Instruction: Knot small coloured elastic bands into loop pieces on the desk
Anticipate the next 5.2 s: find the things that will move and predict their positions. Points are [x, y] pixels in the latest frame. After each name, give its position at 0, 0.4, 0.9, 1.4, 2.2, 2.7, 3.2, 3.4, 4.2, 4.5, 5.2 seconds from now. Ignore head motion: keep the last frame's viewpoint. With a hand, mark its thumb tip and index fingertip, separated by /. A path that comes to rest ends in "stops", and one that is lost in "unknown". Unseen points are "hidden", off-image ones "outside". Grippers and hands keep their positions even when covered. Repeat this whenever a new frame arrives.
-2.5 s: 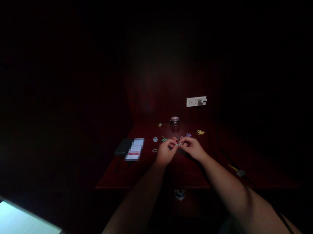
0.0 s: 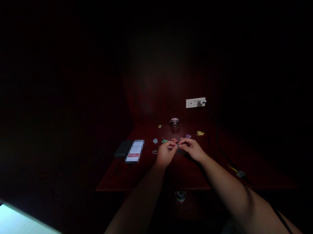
small green elastic band: [178, 145] [178, 145] [178, 145] [178, 146] [178, 147] [178, 147] [178, 146] [178, 147] [178, 148] [177, 150] [176, 155]
left hand: [177, 147]/[177, 146] [177, 147]/[177, 146] [177, 147]/[176, 146] [178, 147]/[178, 145] [178, 149]/[178, 147] [177, 148]/[177, 147] [177, 148]/[177, 147] [177, 148]/[177, 147] [178, 148]/[177, 147] [176, 151]/[177, 151] [174, 155]/[175, 156]
right hand: [179, 146]/[179, 145] [179, 145]/[180, 145] [178, 146]/[178, 146] [178, 147]/[179, 146] [180, 148]/[181, 147] [178, 148]/[178, 144] [178, 147]/[178, 145] [178, 147]/[178, 147] [177, 148]/[179, 150] [178, 149]/[179, 150] [179, 157]/[179, 159]

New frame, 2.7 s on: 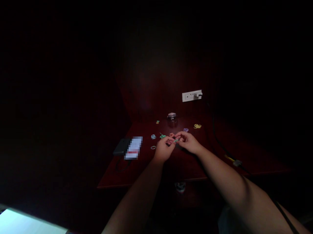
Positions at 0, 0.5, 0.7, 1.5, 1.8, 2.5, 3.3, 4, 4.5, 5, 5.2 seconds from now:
small green elastic band: [176, 141] [175, 141] [176, 141] [176, 142] [175, 144] [174, 149] [178, 152] stops
left hand: [175, 142]/[175, 142] [175, 142]/[175, 142] [175, 142]/[175, 142] [176, 143]/[175, 141] [174, 146]/[175, 145] [173, 149]/[174, 150] [176, 154]/[176, 152] [177, 155]/[176, 151] [179, 156]/[176, 152] [178, 153]/[176, 151] [176, 152]/[176, 150]
right hand: [176, 142]/[175, 138] [176, 141]/[175, 140] [176, 141]/[176, 141] [174, 143]/[176, 144] [176, 143]/[177, 144] [177, 150]/[178, 153] [178, 152]/[179, 155] [177, 153]/[179, 156] [178, 153]/[178, 150] stops

